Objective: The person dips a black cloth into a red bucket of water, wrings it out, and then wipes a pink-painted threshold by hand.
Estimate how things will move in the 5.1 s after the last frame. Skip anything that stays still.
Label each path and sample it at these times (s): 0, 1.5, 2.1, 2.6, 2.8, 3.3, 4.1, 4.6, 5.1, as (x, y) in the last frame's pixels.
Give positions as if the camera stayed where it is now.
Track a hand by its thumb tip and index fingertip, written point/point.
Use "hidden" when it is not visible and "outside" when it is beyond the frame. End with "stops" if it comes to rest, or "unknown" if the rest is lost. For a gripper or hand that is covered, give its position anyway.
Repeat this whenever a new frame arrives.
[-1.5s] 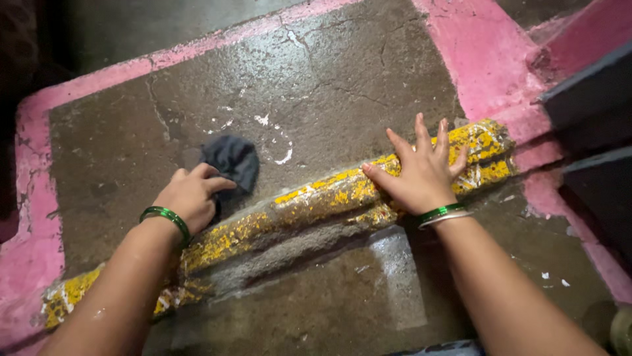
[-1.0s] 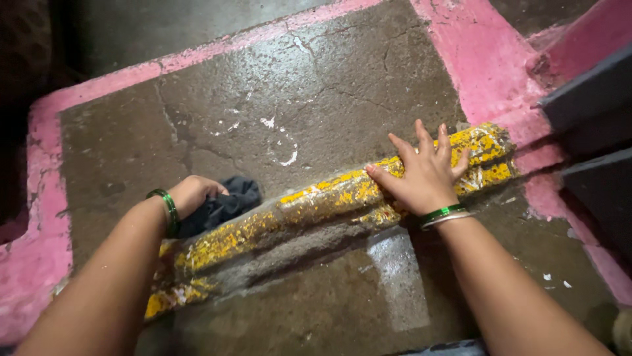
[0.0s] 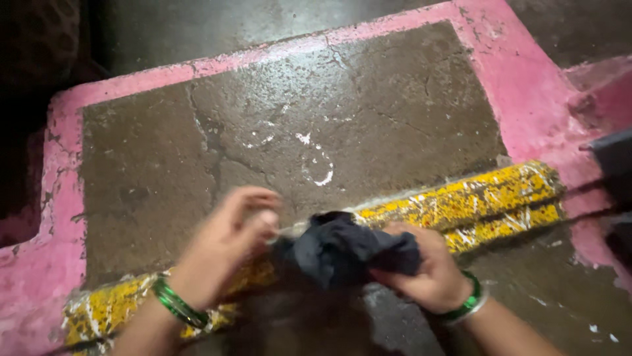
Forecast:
black cloth: (346, 251) (350, 244) (349, 246) (360, 269) (372, 333) hidden hidden hidden outside
left hand: (266, 221)/(273, 205) (238, 235)/(244, 233) (221, 231)/(221, 224) (249, 341)/(245, 328) outside unknown
right hand: (374, 278)/(371, 252) (399, 268)/(389, 251) (390, 270)/(387, 251) (401, 284)/(394, 253) outside/(402, 332) unknown

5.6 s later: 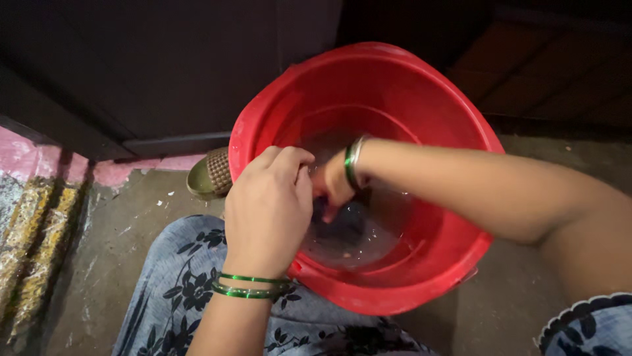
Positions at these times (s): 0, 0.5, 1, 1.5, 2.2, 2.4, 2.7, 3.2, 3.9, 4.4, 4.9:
black cloth: (338, 222) (325, 166) hidden hidden (316, 157) (328, 200) (343, 172) (347, 146) (316, 193) (308, 162) (377, 110)
left hand: (304, 168)/(307, 160) (301, 168)/(303, 160) (301, 169)/(302, 159) (299, 170)/(301, 160) (296, 165)/(298, 157) (295, 164)/(297, 156) (294, 165)/(296, 157) (341, 201)/(304, 118) (311, 146)/(289, 109) (306, 157)/(271, 90) (348, 211)/(338, 177)
right hand: (334, 219)/(320, 208) (327, 167)/(312, 155) (331, 210)/(320, 209) (326, 210)/(306, 209) (303, 125)/(279, 110) (300, 190)/(290, 189) (337, 215)/(325, 212) (400, 110)/(346, 82) (329, 198)/(298, 199) (321, 141)/(291, 147) (429, 54)/(391, 22)

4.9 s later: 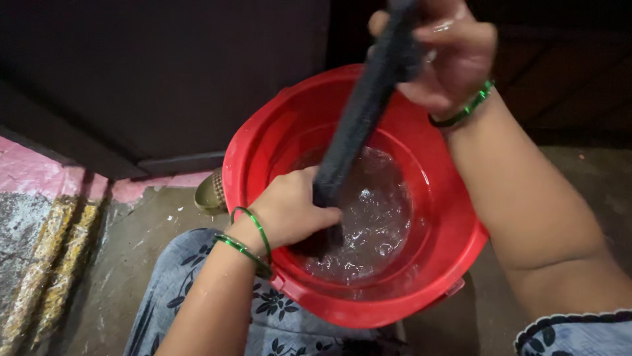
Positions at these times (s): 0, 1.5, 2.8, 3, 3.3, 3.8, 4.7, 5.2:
black cloth: (360, 124) (303, 162) (314, 156) (301, 142) (312, 130) (351, 229) (319, 214) (297, 204)
left hand: (338, 216)/(331, 186) (321, 237)/(341, 203) (299, 164)/(291, 156) (312, 156)/(282, 126) (282, 190)/(304, 142) (321, 209)/(340, 178) (290, 176)/(290, 164) (249, 253)/(265, 84)
right hand: (401, 73)/(365, 48) (330, 191)/(313, 197) (311, 158)/(309, 138) (306, 146)/(302, 123) (325, 176)/(313, 176) (347, 258)/(355, 248) (306, 190)/(296, 144) (353, 241)/(323, 264)

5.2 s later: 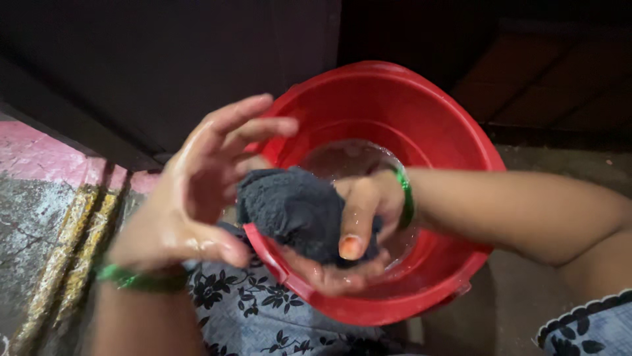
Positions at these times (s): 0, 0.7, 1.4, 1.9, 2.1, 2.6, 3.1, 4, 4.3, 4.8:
black cloth: (296, 213) (328, 243) (313, 205) (306, 186) (309, 191) (329, 266) (288, 269) (226, 275) outside outside
left hand: (241, 265)/(269, 94) (365, 141)/(399, 129) (287, 104)/(292, 93) (288, 116)/(312, 111) (235, 108)/(272, 69) (357, 156)/(371, 164) (318, 89)/(317, 99) (182, 255)/(169, 230) outside outside
right hand: (349, 253)/(319, 274) (357, 285)/(340, 286) (281, 173)/(282, 154) (283, 232)/(273, 209) (329, 273)/(305, 258) (358, 337)/(348, 304) (299, 209)/(309, 211) (235, 302)/(232, 239) outside outside

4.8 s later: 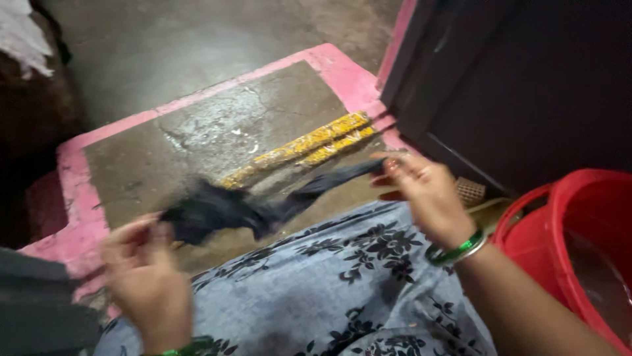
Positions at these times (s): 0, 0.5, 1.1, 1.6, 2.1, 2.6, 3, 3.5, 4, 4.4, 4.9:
black cloth: (242, 211) (318, 209) (347, 169) (292, 183) (95, 130) (164, 167) (177, 139) (295, 79) (331, 82) (275, 102) (288, 92)
left hand: (161, 227)/(146, 225) (124, 237)/(99, 224) (282, 228)/(284, 212) (215, 194)/(192, 180) unknown
right hand: (390, 165)/(374, 160) (371, 150)/(355, 155) (406, 94)/(380, 87) (403, 96)/(388, 99) (219, 124)/(216, 130) (309, 138)/(310, 131) (310, 111)/(315, 103) (321, 91)/(323, 89) (332, 85)/(333, 84) (324, 93)/(329, 92) (321, 93)/(326, 95)

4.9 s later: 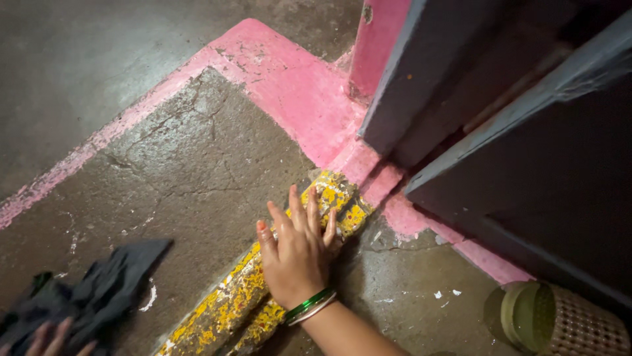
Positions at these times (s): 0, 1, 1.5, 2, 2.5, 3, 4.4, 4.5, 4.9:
black cloth: (188, 191) (226, 115) (41, 222) (22, 292) outside (229, 175) (127, 247) (126, 229) (94, 170)
right hand: (260, 224)/(271, 204) (266, 217)/(276, 186) (251, 229)/(256, 199) (239, 245)/(248, 216) (250, 240)/(258, 213) (252, 231)/(265, 196) (241, 233)/(251, 209) (242, 232)/(252, 209) (244, 228)/(254, 207)

